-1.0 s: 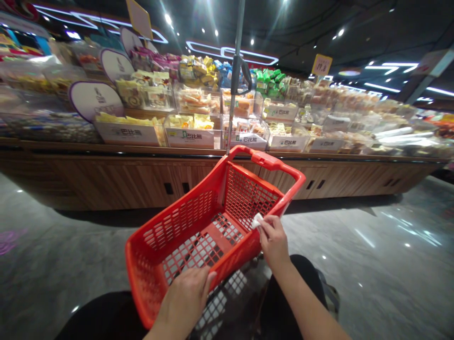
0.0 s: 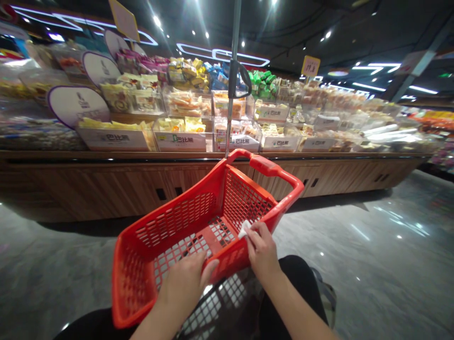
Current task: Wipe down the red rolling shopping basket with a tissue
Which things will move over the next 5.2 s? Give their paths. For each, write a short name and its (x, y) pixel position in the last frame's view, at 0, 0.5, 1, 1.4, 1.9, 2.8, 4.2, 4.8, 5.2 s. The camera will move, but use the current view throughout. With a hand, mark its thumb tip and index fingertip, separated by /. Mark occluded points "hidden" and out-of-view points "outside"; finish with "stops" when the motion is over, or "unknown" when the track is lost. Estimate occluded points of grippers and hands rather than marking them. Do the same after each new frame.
red rolling shopping basket: (199, 240) (195, 236) (194, 227) (194, 225) (193, 229) (190, 233) (190, 230) stops
white tissue: (245, 229) (253, 220) (255, 219) (263, 214) (265, 215) (262, 220) (275, 220) (291, 208) (286, 214)
left hand: (212, 260)/(208, 258) (220, 246)/(216, 255) (216, 246)/(214, 255) (210, 247)/(209, 255) (206, 250)/(203, 258) (237, 242)/(228, 229) (243, 237)/(237, 234) (235, 241)/(231, 237) (229, 244)/(225, 242)
right hand: (250, 235)/(241, 227) (258, 227)/(251, 218) (264, 222)/(256, 214) (271, 218)/(262, 209) (272, 218)/(265, 211) (267, 227)/(260, 219) (284, 223)/(276, 214) (297, 213)/(289, 214) (293, 218)/(286, 219)

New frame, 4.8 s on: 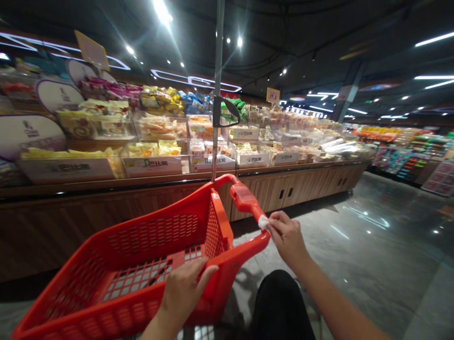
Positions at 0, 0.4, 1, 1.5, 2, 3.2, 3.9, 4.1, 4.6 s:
red rolling shopping basket: (162, 263) (162, 263) (165, 257) (170, 253) (170, 253) (174, 254) (178, 255) (177, 255) (175, 258)
white tissue: (263, 223) (259, 229) (255, 241) (250, 251) (244, 249) (239, 247) (227, 232) (239, 249) (225, 252)
left hand: (213, 268)/(209, 264) (206, 273)/(203, 270) (202, 283)/(195, 259) (238, 273)/(235, 262) (236, 275)/(234, 265) (215, 301)/(215, 280) (194, 316)/(198, 290) (188, 319)/(193, 291) (171, 332)/(177, 296)
right hand: (268, 227)/(263, 229) (265, 233)/(260, 234) (260, 239)/(251, 239) (253, 249)/(250, 252) (247, 242)/(249, 250) (247, 244)/(237, 247) (237, 235)/(228, 236) (243, 248)/(235, 251) (234, 250)/(224, 252)

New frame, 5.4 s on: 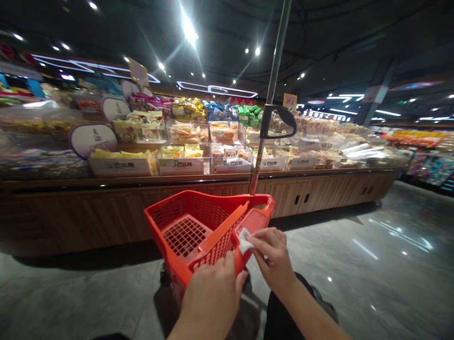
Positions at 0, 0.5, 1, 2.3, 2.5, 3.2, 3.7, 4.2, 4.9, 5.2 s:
red rolling shopping basket: (201, 240) (199, 241) (199, 242) (198, 245) (203, 243) (208, 237) (208, 235) (207, 232) (205, 229) (204, 229)
white tissue: (245, 241) (240, 245) (247, 231) (238, 238) (247, 234) (244, 241) (253, 230) (240, 224) (242, 236) (258, 230)
left hand: (237, 271)/(233, 261) (219, 287)/(216, 271) (216, 295)/(215, 279) (214, 304)/(214, 283) (215, 299)/(215, 279) (206, 292)/(204, 269) (192, 292)/(194, 266) (233, 263)/(220, 236) (229, 258)/(219, 234) (222, 259)/(213, 236)
right hand: (255, 241)/(247, 236) (253, 247)/(243, 241) (253, 236)/(246, 235) (252, 239)/(238, 236) (258, 241)/(243, 233) (261, 247)/(245, 235) (266, 237)/(252, 226) (249, 227)/(236, 220) (252, 242)/(238, 237) (266, 239)/(253, 231)

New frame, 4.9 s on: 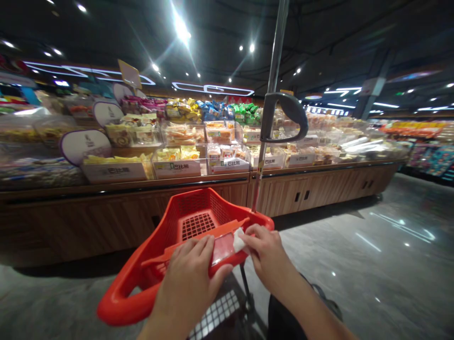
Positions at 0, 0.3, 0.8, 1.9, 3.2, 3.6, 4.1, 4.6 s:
red rolling shopping basket: (200, 234) (198, 234) (200, 234) (198, 236) (191, 242) (190, 245) (195, 249) (200, 249)
white tissue: (239, 240) (255, 232) (256, 232) (235, 254) (242, 256) (246, 268) stops
left hand: (225, 263)/(214, 239) (218, 265)/(209, 240) (214, 267)/(205, 242) (196, 272)/(193, 242) (235, 274)/(228, 262) (232, 289)/(222, 274) (233, 307)/(222, 286) (228, 318)/(218, 292)
right hand: (249, 245)/(234, 241) (264, 241)/(250, 233) (259, 240)/(250, 234) (246, 255)/(236, 246) (248, 254)/(242, 261) (252, 267)/(243, 270) (251, 268)/(249, 276) (250, 274)/(244, 278)

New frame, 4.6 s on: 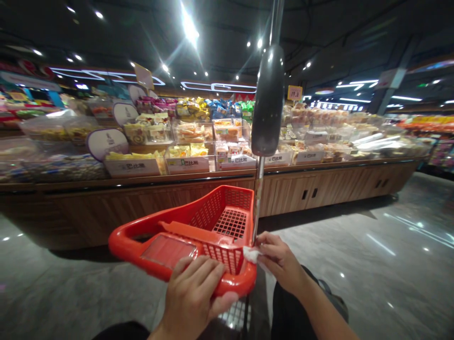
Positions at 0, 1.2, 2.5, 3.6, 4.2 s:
red rolling shopping basket: (211, 234) (230, 227) (237, 225) stops
white tissue: (250, 254) (242, 253) (227, 241) (199, 236) (198, 224)
left hand: (237, 292)/(227, 272) (207, 278)/(208, 254) (213, 259)/(197, 257) (193, 256)/(188, 244) (193, 244)/(185, 254)
right hand: (256, 258)/(251, 262) (246, 261)/(236, 253) (233, 245)/(225, 242) (207, 234)/(201, 235) (204, 226)/(198, 231)

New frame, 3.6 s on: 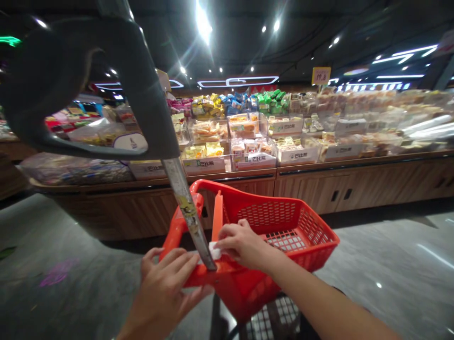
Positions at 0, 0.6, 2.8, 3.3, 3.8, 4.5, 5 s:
white tissue: (215, 250) (214, 234) (214, 205) (215, 198) (215, 225) (211, 227) (223, 251)
left hand: (208, 279)/(203, 262) (207, 264)/(199, 276) unknown
right hand: (224, 249)/(217, 250) (221, 236)/(215, 242) (218, 205)/(215, 207) (216, 199)/(216, 194) (222, 222)/(215, 226) (215, 233)/(210, 234) (232, 254)/(224, 253)

